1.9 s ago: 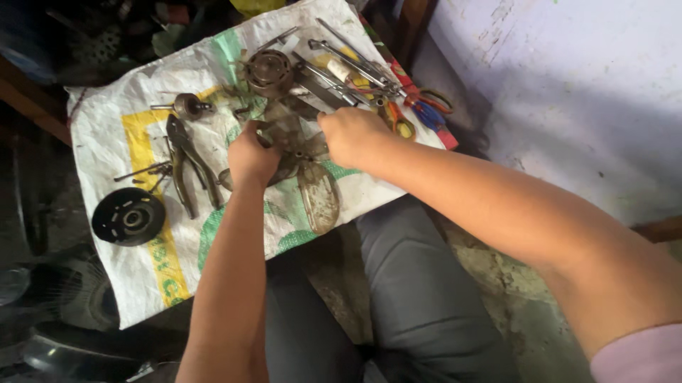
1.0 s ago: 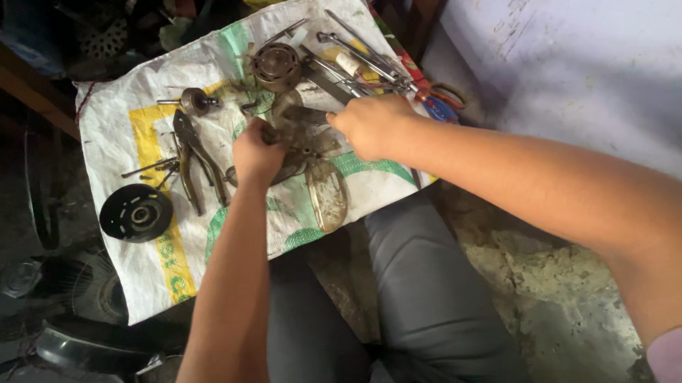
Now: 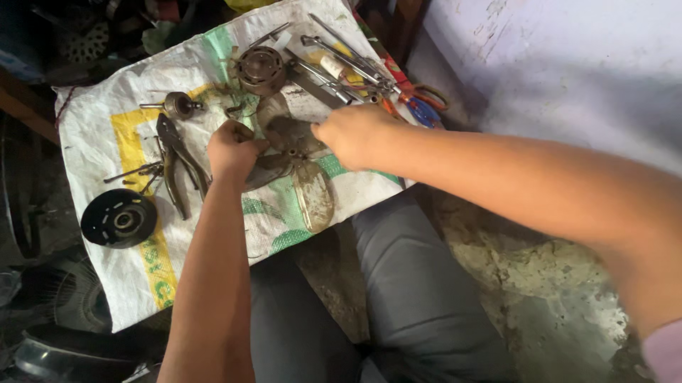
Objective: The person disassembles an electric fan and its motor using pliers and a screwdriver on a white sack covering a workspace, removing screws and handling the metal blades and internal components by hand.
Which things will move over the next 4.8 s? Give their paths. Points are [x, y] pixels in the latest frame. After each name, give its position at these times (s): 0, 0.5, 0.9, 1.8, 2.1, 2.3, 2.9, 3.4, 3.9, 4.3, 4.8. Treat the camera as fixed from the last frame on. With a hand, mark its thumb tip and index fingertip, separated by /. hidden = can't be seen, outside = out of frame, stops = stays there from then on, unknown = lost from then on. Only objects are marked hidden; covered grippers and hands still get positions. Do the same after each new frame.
four-bladed metal fan blade: [292, 152] [290, 153] [290, 152] [289, 161] [290, 163] [293, 175] [294, 166] [295, 168] [295, 165] [290, 181] [292, 175]
wooden-handled chisel: [320, 133] [311, 141] [297, 134] [201, 125] [207, 131] stops
small dark piece of sandpaper: hidden [350, 112] [350, 112] [350, 112] [336, 106] [338, 106] [281, 123] [278, 131] [274, 105] [286, 120] [294, 116]
left hand: [265, 144]/[249, 138] [265, 144]/[247, 139] [265, 143]/[248, 140] [262, 146]/[242, 129] [287, 149]/[259, 148] [293, 156]/[264, 141] [289, 154]/[254, 141] [283, 153]/[252, 137] [289, 153]/[256, 138] [270, 145]/[264, 130] [290, 149]/[265, 142]
right hand: [346, 146]/[322, 135] [324, 153]/[316, 147] [302, 137]/[294, 127] [211, 145]/[193, 122] [341, 121]/[334, 112] [341, 114]/[334, 105] [289, 124]/[280, 119] [286, 138]/[278, 129] [279, 109]/[274, 107] [295, 125]/[286, 119] [295, 118]/[292, 113]

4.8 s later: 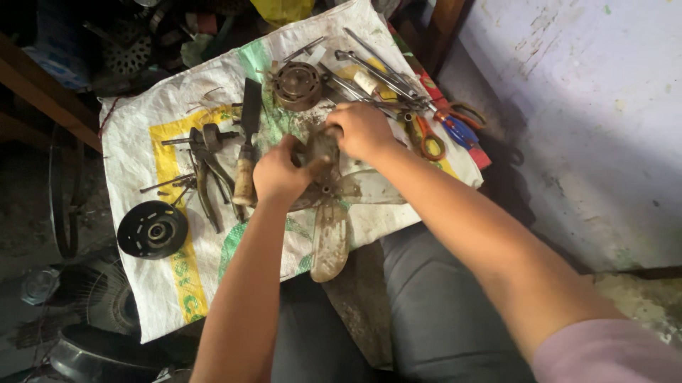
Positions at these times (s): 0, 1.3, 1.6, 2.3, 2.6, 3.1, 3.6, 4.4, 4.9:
small dark piece of sandpaper: [332, 131] [340, 132] [344, 133] [334, 133] [336, 154] [333, 151] [337, 151] [324, 127] [324, 150]
left hand: [326, 163]/[301, 155] [326, 171]/[300, 141] [341, 182]/[298, 141] [343, 198]/[300, 143] [341, 198]/[300, 146] [343, 197]/[300, 144] [344, 200]/[300, 147] stops
right hand: [332, 132]/[329, 127] [331, 137]/[335, 122] [334, 138]/[335, 130] [336, 136]/[330, 129] [337, 161]/[333, 153] [338, 154]/[334, 148] [341, 155]/[337, 148] [324, 129]/[326, 125] [334, 155]/[323, 144]

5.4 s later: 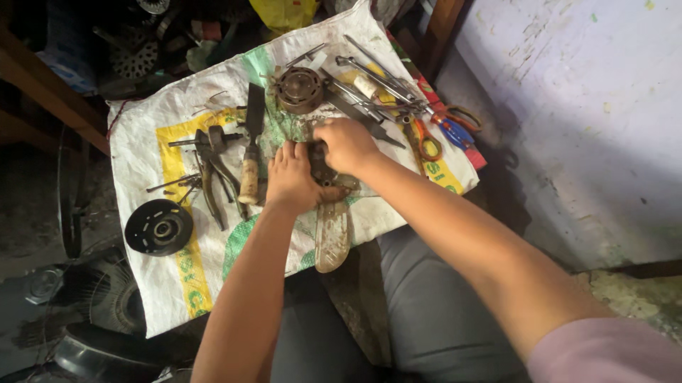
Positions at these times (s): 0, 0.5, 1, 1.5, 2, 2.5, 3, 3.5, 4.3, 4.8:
small dark piece of sandpaper: [319, 147] [320, 131] [310, 123] [314, 138] [330, 150] [323, 137] [324, 135] [313, 125] [310, 138] [307, 127]
right hand: [327, 148]/[320, 142] [326, 133]/[322, 128] [310, 122]/[312, 118] [323, 144]/[321, 136] [338, 154]/[332, 146] [330, 143]/[325, 134] [333, 138]/[324, 131] [317, 126]/[317, 125] [318, 143]/[312, 136] [310, 126]/[312, 125]

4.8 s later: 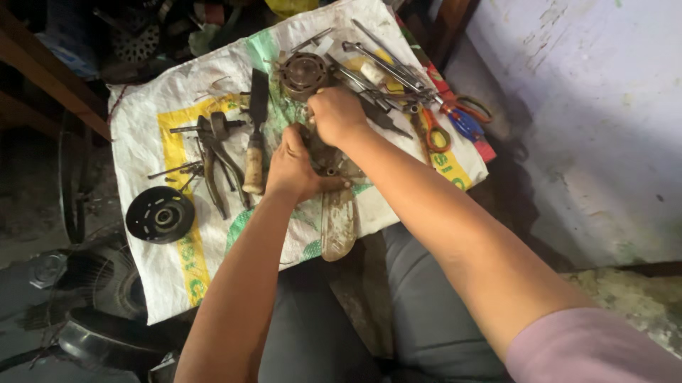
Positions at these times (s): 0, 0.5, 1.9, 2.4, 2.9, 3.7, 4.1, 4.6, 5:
four-bladed metal fan blade: [330, 171] [330, 174] [332, 177] [333, 176] [334, 176] [345, 194] stops
small dark piece of sandpaper: [312, 117] [317, 125] [325, 129] [321, 130] [321, 123] [319, 134] [321, 129] [317, 138] [322, 128]
left hand: [345, 185]/[299, 129] [345, 188]/[302, 133] [322, 148]/[314, 125] [317, 141]/[318, 125] [311, 133]/[316, 118] [313, 143]/[316, 134] [309, 134]/[319, 118] [316, 150]/[318, 137] [316, 138]/[322, 119]
right hand: [315, 117]/[318, 116] [326, 126]/[320, 121] [347, 109]/[341, 92] [343, 108]/[338, 97] [343, 122]/[331, 105] [336, 123]/[329, 106] [330, 145]/[326, 112] [324, 146]/[319, 103] [329, 149]/[321, 108]

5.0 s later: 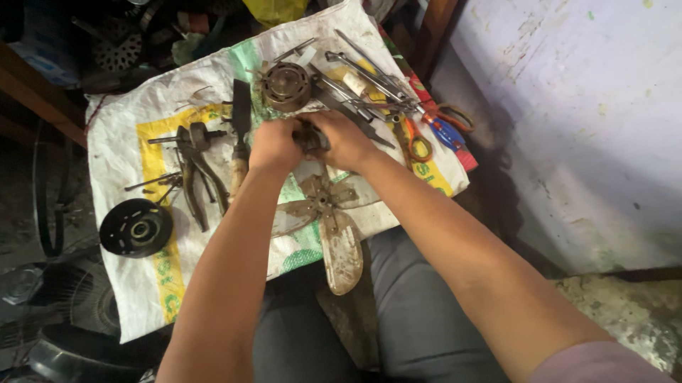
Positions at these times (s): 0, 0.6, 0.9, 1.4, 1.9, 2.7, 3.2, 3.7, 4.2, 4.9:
four-bladed metal fan blade: [323, 202] [322, 200] [321, 199] [321, 199] [317, 200] [319, 197] [319, 199] [318, 201] [314, 191] [322, 185]
small dark piece of sandpaper: [303, 136] [299, 148] [302, 132] [302, 140] [305, 123] [312, 120] [283, 133] [319, 135] [333, 115] [315, 161]
left hand: [297, 146]/[302, 127] [298, 161]/[298, 149] [293, 139]/[298, 126] [298, 152]/[299, 141] [297, 129]/[298, 119] [311, 121]/[307, 117] [294, 142]/[285, 121] [296, 152]/[281, 145] [276, 134]/[275, 133] [290, 142]/[259, 130]
right hand: [310, 158]/[301, 116] [307, 155]/[296, 106] [310, 156]/[298, 110] [310, 155]/[296, 107] [307, 155]/[302, 103] [315, 167]/[303, 96] [328, 140]/[309, 117] [319, 144]/[317, 123] [321, 123]/[321, 117] [312, 175]/[307, 163]

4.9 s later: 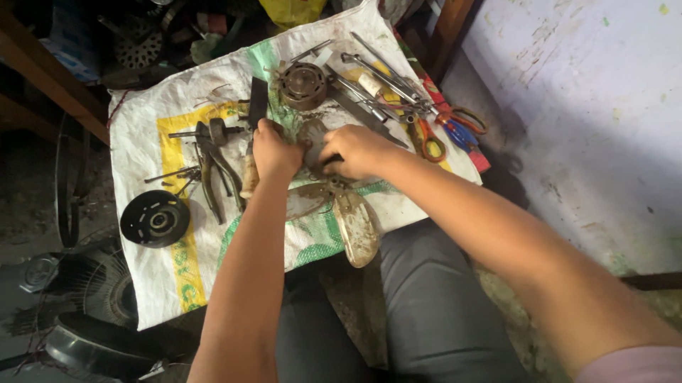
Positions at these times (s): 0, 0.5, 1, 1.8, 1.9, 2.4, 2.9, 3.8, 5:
small dark piece of sandpaper: [331, 161] [333, 156] [317, 163] [314, 166] [310, 162] [336, 157] [330, 164] [315, 140] [321, 131]
left hand: [306, 143]/[276, 131] [308, 144]/[286, 140] [291, 141]/[287, 136] [303, 149]/[287, 145] [299, 147]/[288, 143] [306, 147]/[285, 145] [307, 148]/[288, 146] [298, 146]/[286, 143] [312, 150]/[299, 127]
right hand: [328, 174]/[324, 163] [324, 166]/[327, 151] [315, 174]/[312, 163] [319, 183]/[317, 173] [313, 172]/[311, 165] [334, 166]/[329, 158] [340, 164]/[333, 166] [323, 146]/[323, 141] [329, 140]/[329, 131]

